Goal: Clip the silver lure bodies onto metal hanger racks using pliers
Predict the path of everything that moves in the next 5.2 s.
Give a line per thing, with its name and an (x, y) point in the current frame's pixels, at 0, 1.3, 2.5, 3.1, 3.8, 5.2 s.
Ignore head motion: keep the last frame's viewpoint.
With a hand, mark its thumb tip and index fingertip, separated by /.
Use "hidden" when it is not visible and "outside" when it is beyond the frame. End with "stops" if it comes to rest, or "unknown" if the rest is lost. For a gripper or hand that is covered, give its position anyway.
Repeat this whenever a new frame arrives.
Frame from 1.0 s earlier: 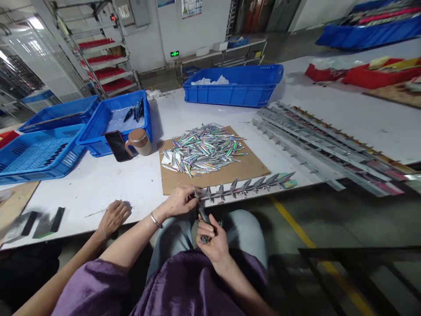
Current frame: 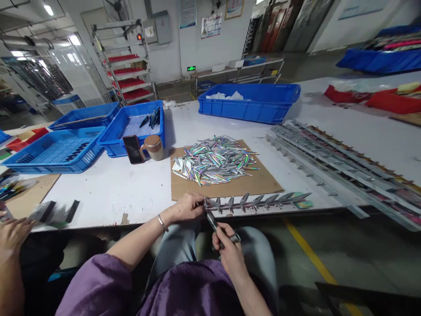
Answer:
metal pliers: (216, 226) (207, 228) (210, 228) (207, 224) (200, 231) (196, 229)
metal hanger rack: (250, 206) (243, 203) (247, 204) (244, 204) (244, 204) (238, 207)
silver lure body: (205, 203) (197, 196) (202, 199) stops
silver lure body: hidden hidden hidden (195, 180) (183, 186) (189, 203)
left hand: (200, 206)/(208, 206) (201, 202)/(198, 205) (204, 206)/(202, 207) (195, 188)/(200, 191) (189, 190)/(186, 190) (192, 207)/(189, 209)
right hand: (217, 227)/(215, 229) (205, 228)/(204, 227) (208, 230)/(207, 226) (210, 225)/(207, 227) (206, 230)/(205, 236) (196, 226)/(192, 228)

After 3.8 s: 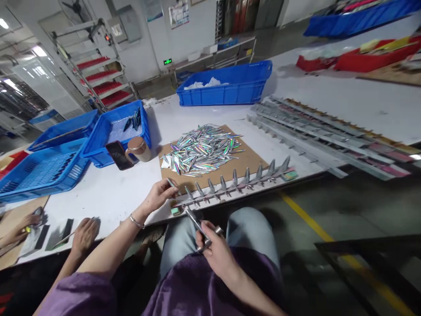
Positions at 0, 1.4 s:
silver lure body: (172, 184) (181, 200)
left hand: (179, 187)/(177, 187) (184, 203)/(183, 205)
right hand: (202, 222)/(203, 228) (193, 221)/(190, 223)

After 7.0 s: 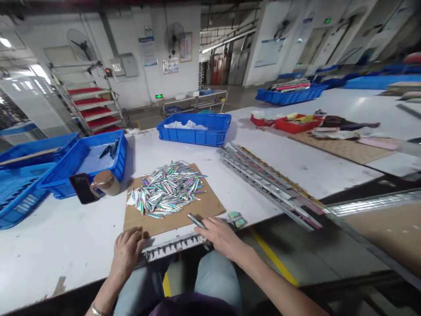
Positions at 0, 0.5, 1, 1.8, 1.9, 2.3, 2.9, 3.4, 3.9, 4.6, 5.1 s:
metal pliers: (197, 222) (228, 270) (226, 272) (238, 240) (239, 241) (236, 237) (238, 233) (237, 233) (242, 237) (246, 264) (239, 258)
metal hanger rack: (184, 241) (195, 234) stops
silver lure body: hidden hidden (183, 202) (232, 206) (233, 207) (238, 209) (238, 210) (237, 210) stops
left hand: (141, 239)/(141, 234) (173, 211)/(172, 215) (177, 201)/(179, 201) (229, 209)/(226, 210) (230, 211)/(227, 211) (231, 212)/(229, 214) (231, 213)/(231, 216) (230, 214)/(230, 217) (231, 217)/(230, 219) (203, 182)/(205, 179) (202, 185)/(201, 186)
right hand: (204, 232)/(195, 231) (220, 269)/(216, 258) (220, 272)/(215, 259) (246, 242)/(238, 244) (244, 239)/(236, 239) (241, 234)/(232, 233) (242, 239)/(237, 229) (240, 242)/(235, 230) (248, 232)/(240, 239) (247, 260)/(237, 253) (240, 256)/(232, 249)

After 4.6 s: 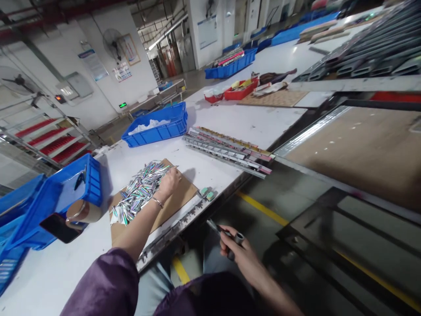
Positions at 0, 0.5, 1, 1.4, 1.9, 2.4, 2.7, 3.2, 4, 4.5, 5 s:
metal pliers: (223, 234) (216, 232) (210, 224) (201, 214) (207, 222) (207, 219) (205, 215) (210, 220) (220, 232) (208, 241) (201, 232)
silver lure body: hidden (175, 175) (176, 185) (179, 197) (188, 197) (194, 199) (194, 199) (195, 202) stops
silver lure body: hidden hidden hidden hidden hidden hidden hidden hidden hidden (138, 210) (169, 207)
left hand: (175, 177)/(176, 173) (176, 180)/(176, 181) (179, 189)/(179, 183) (184, 196)/(185, 196) (192, 200)/(193, 202) (196, 203)/(197, 206) (197, 203)/(198, 206) (199, 206)/(197, 209) (171, 216)/(176, 215) (142, 216)/(147, 212) (176, 203)/(178, 201)
right hand: (221, 230)/(216, 228) (213, 230)/(211, 226) (210, 220)/(207, 218) (206, 226)/(199, 215) (210, 217)/(209, 220) (211, 214)/(204, 219) (210, 225)/(203, 216) (210, 224)/(206, 217) (214, 232)/(216, 226) (205, 239)/(207, 236) (204, 230)/(199, 227)

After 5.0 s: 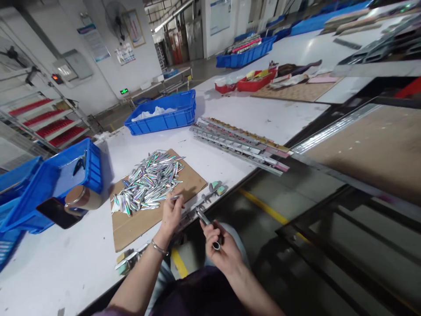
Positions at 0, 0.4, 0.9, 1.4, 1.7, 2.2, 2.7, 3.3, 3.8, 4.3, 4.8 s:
metal pliers: (208, 225) (205, 222) (207, 221) (206, 222) (210, 224) (206, 217) (207, 225) (209, 237) (202, 231) stops
silver lure body: (176, 197) (185, 196) (194, 200) (195, 203) (194, 204) (195, 203) (190, 207) (196, 203) stops
silver lure body: hidden hidden hidden hidden hidden hidden hidden (154, 200) (166, 197) (178, 206) (184, 209)
left hand: (184, 194)/(185, 192) (191, 199)/(191, 201) (198, 203)/(198, 206) (199, 204)/(199, 207) (199, 205)/(199, 208) (195, 210)/(199, 207) (184, 210)/(189, 206) (147, 209)/(156, 202) (172, 200)/(174, 203) (184, 209)/(184, 210) (189, 212)/(189, 214)

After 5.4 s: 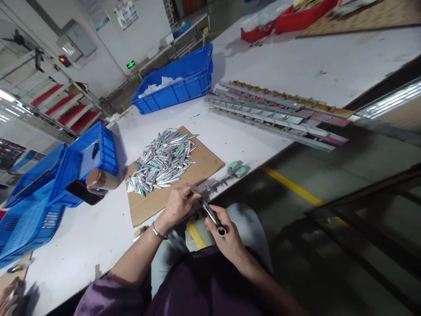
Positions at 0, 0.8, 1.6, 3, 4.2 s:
metal pliers: (212, 216) (213, 214) (209, 206) (206, 221) (201, 220)
silver lure body: hidden hidden hidden (169, 193) (187, 200)
left hand: (202, 194)/(200, 197) (200, 194)/(200, 196) (200, 198)/(201, 198) (172, 195)/(175, 195) (189, 203)/(192, 205)
right hand: (209, 218)/(210, 210) (215, 209)/(209, 210) (211, 218)/(207, 209) (210, 219)/(206, 218) (205, 226)/(199, 214)

